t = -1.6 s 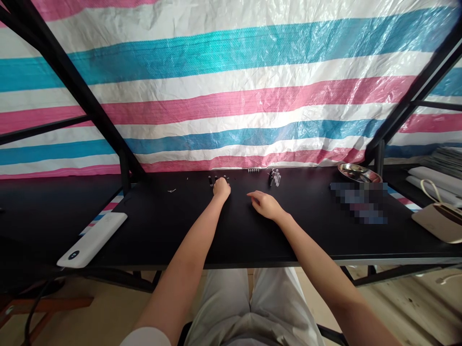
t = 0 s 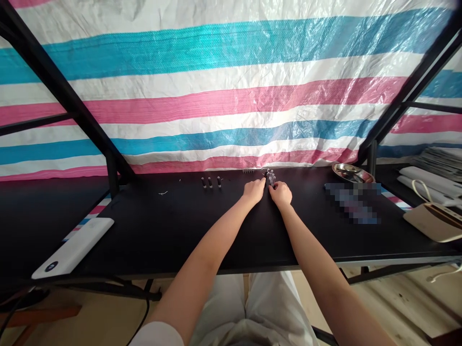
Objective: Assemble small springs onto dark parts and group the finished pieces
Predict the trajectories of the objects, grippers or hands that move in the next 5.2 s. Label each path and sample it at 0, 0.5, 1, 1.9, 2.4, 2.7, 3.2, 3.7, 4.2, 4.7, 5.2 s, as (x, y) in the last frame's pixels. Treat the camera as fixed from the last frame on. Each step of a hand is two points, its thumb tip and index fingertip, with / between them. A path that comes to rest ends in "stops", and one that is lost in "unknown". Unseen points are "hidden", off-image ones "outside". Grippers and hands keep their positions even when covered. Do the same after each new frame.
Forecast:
small dark rod-shaped part: (264, 180) (248, 190) (233, 189) (236, 190) (238, 192) (239, 193) (240, 194) stops
small silver spring: hidden (272, 184) (271, 182) (249, 190) (249, 191) (247, 192) (246, 192) hidden hidden hidden hidden
left hand: (263, 187)/(265, 180) (249, 191)/(249, 189) (234, 189)/(233, 189) (236, 190)/(235, 190) (239, 194)/(238, 193) (241, 195)/(238, 193) (242, 196)/(240, 195) (242, 198)/(241, 196) (241, 198)/(240, 195) stops
right hand: (271, 186)/(273, 185) (271, 186)/(273, 185) (270, 185)/(270, 185) (255, 194)/(253, 194) (254, 193)/(249, 189) (252, 195)/(247, 189) (250, 196)/(245, 190) (249, 196)/(245, 190) (248, 198)/(244, 190) (248, 198)/(243, 190) (245, 199)/(242, 195)

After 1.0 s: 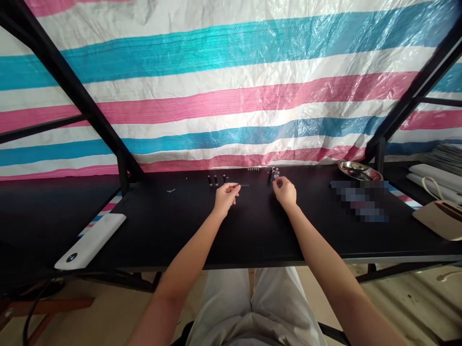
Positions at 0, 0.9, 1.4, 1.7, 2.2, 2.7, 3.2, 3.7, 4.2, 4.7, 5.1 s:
small dark rod-shaped part: (239, 186) (242, 187) (244, 189) (244, 190) (246, 190) (247, 191) (247, 192) (247, 192) (248, 193) (238, 179) (231, 179)
small silver spring: (276, 180) (254, 187) (254, 188) (253, 189) (251, 189) hidden hidden hidden hidden hidden hidden
left hand: (240, 186)/(239, 186) (241, 187)/(241, 187) (245, 191)/(244, 190) (246, 191)/(244, 190) (248, 193)/(245, 192) (248, 194)/(246, 193) (247, 195)/(246, 192) (247, 196)/(245, 193) (245, 197)/(245, 193) (230, 195)/(230, 199) (232, 197)/(232, 202)
right hand: (275, 183)/(275, 183) (260, 191)/(258, 191) (259, 190)/(254, 186) (257, 192)/(253, 187) (256, 193)/(251, 187) (255, 193)/(251, 187) (253, 194)/(249, 187) (253, 195)/(249, 187) (251, 196)/(248, 192) (236, 182)/(239, 184) (230, 183)/(232, 184)

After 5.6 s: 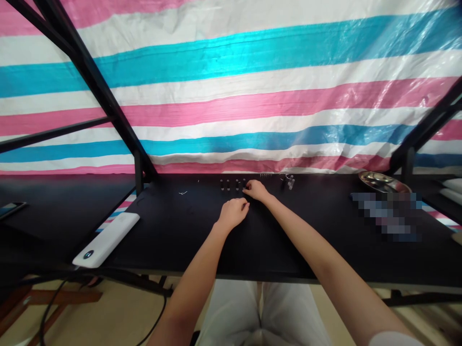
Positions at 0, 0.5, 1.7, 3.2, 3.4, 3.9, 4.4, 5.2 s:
small dark rod-shaped part: hidden hidden hidden hidden (284, 188) (255, 195) (259, 196) (263, 200)
small silver spring: hidden hidden (290, 184) (292, 187) (291, 189) (280, 189) (268, 196) hidden
left hand: (248, 204)/(246, 210) (251, 206)/(250, 210) (277, 205)/(277, 204) (283, 189)/(283, 189) (284, 193)/(284, 192) (255, 197)/(255, 194) (258, 197)/(257, 194) (263, 204)/(262, 201)
right hand: (244, 191)/(246, 188) (299, 176)/(297, 174) (288, 187)/(292, 188) (290, 188)/(291, 189) (289, 189)/(291, 190) (281, 193)/(282, 195) (273, 199)/(274, 200) (270, 202)/(270, 204)

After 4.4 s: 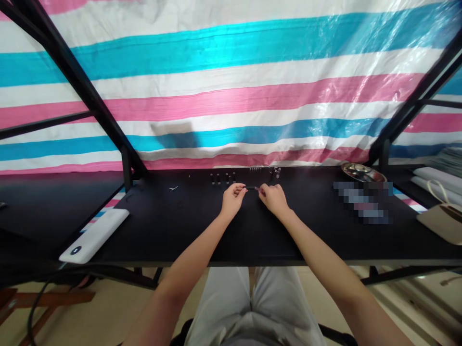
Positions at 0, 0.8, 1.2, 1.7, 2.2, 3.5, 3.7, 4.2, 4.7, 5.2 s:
small dark rod-shaped part: (246, 188) (251, 193) (251, 193) (246, 179) (242, 176) stops
right hand: (260, 191)/(262, 192) (257, 194)/(258, 196) (253, 196)/(254, 197) (245, 183)/(244, 181) (241, 182)/(242, 182) (242, 178)/(242, 179) (241, 178)/(243, 177) (240, 183)/(242, 182) (243, 188)/(246, 182) (277, 182)/(281, 178)

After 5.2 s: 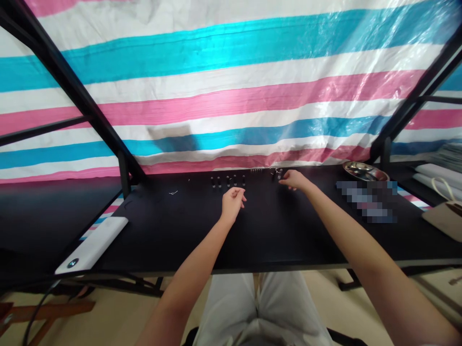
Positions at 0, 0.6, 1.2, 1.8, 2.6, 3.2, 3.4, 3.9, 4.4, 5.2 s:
small dark rod-shaped part: (273, 176) (273, 176) (258, 189) (253, 196) (253, 194) (255, 193) (254, 194) (258, 198) (259, 199) (254, 179)
small silver spring: (279, 177) (277, 175) (261, 189) (256, 198) (258, 193) (260, 193) (259, 193) hidden hidden hidden
left hand: (243, 191)/(245, 193) (244, 192)/(246, 193) (251, 201)/(252, 188) (253, 199)/(254, 195) (251, 195)/(249, 192) (251, 196)/(250, 192) (251, 196)/(250, 192) (258, 203)/(254, 200) (257, 201)/(253, 200) (255, 206)/(258, 208)
right hand: (279, 184)/(283, 179) (272, 176)/(272, 176) (260, 192)/(256, 189) (257, 199)/(250, 193) (261, 193)/(255, 186) (263, 192)/(259, 185) (262, 193)/(258, 187) (259, 200)/(252, 190) (257, 201)/(251, 196) (251, 183)/(254, 185)

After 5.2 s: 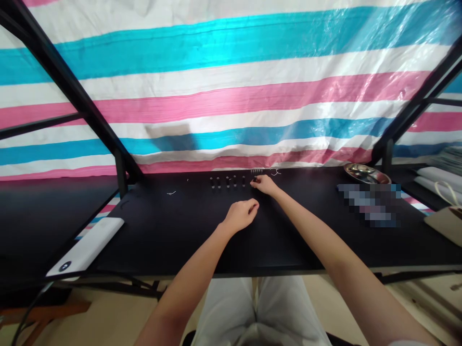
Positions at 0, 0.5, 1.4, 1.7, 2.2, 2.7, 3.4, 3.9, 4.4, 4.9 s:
right hand: (251, 184)/(255, 186) (247, 184)/(251, 186) (267, 194)/(267, 190) (293, 192)/(292, 192) (333, 187)/(333, 191) (307, 188)/(309, 184) (294, 195)/(292, 189) (294, 195)/(292, 189) (266, 193)/(264, 185) (248, 185)/(249, 180)

